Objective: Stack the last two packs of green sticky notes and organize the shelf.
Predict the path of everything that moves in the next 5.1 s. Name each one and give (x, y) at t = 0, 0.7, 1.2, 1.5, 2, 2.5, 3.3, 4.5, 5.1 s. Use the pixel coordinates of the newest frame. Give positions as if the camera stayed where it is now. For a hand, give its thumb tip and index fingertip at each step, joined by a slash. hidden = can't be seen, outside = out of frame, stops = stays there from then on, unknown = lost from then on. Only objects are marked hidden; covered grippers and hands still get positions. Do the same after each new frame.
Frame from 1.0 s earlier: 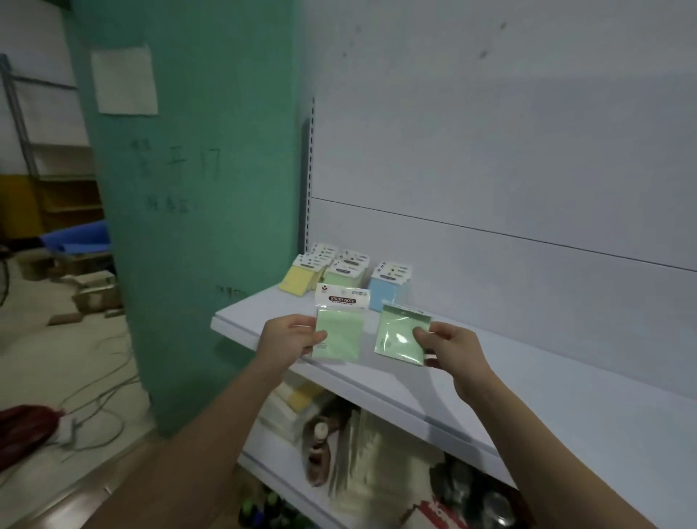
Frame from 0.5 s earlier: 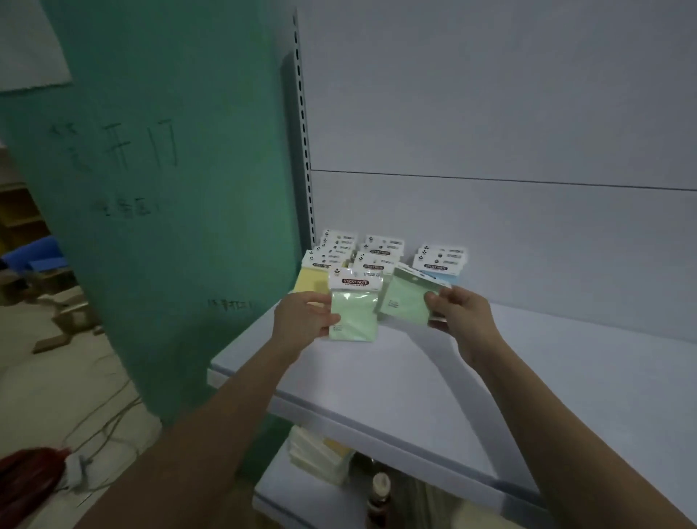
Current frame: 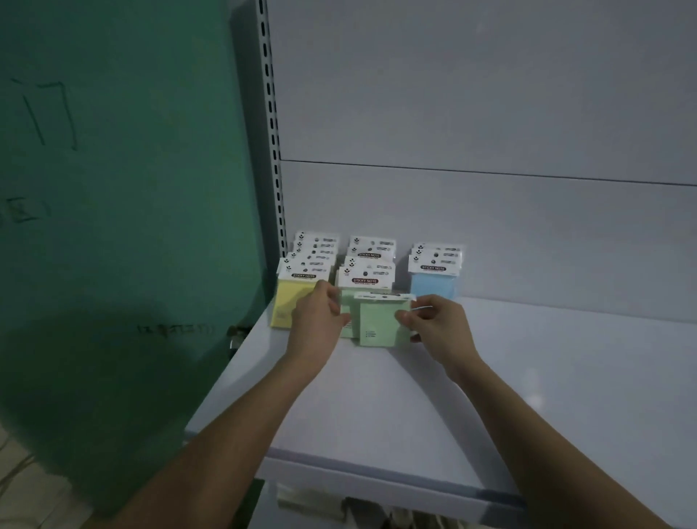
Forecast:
green sticky note pack with upright header: (359, 302) (359, 289) (359, 289) (359, 289) (359, 289) (359, 289) (365, 291) (374, 274) (374, 274)
green sticky note pack with bent header: (383, 321) (375, 321) (369, 321) (369, 321) (369, 321) (369, 321) (367, 322) (374, 297) (375, 300)
stack of yellow sticky note packs: (302, 284) (305, 289) (316, 272) (315, 270) (317, 270) (311, 267) stops
left hand: (348, 315)/(339, 297) (283, 322)/(271, 272) (298, 300)/(293, 262) (298, 260)/(310, 261) (299, 283)/(307, 261) (299, 278)/(308, 256) (358, 342)/(348, 289) (372, 299)/(372, 277) (368, 277)/(368, 259)
right hand: (400, 314)/(409, 310) (326, 296)/(324, 283) (306, 307)/(324, 280) (304, 297)/(317, 261) (304, 297)/(318, 261) (318, 279)/(321, 266) (380, 343)/(402, 306) (380, 310)/(373, 279) (393, 293)/(388, 285)

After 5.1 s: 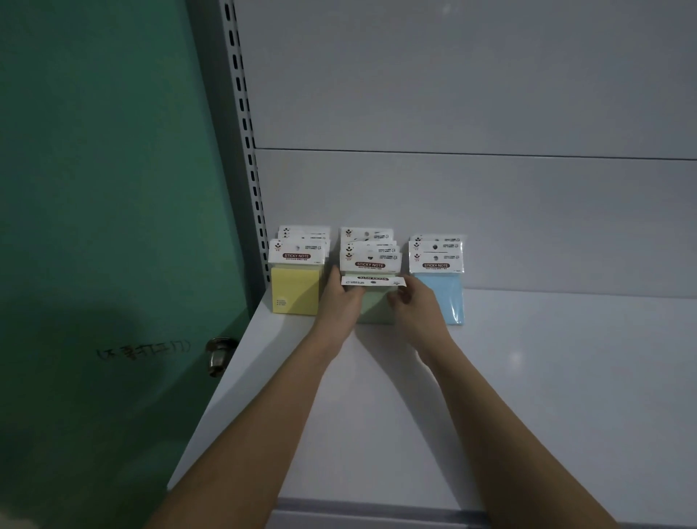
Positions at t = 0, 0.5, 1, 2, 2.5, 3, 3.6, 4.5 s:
blue sticky note pack: (439, 291) (439, 291) (439, 291) (443, 276) (439, 276) (450, 276) (452, 317) (455, 281)
left hand: (367, 278)/(363, 257) (365, 277)/(363, 264) (358, 334)/(349, 295) (426, 297)/(413, 271) (426, 295)/(415, 272) (452, 291)/(422, 250) (451, 338)/(438, 296) (426, 281)/(437, 243)
right hand: (394, 294)/(387, 284) (393, 294)/(382, 293) (446, 296)/(434, 271) (452, 296)/(457, 267) (455, 298)/(453, 271) (475, 283)/(488, 261) (471, 320)/(464, 294) (458, 279)/(473, 268)

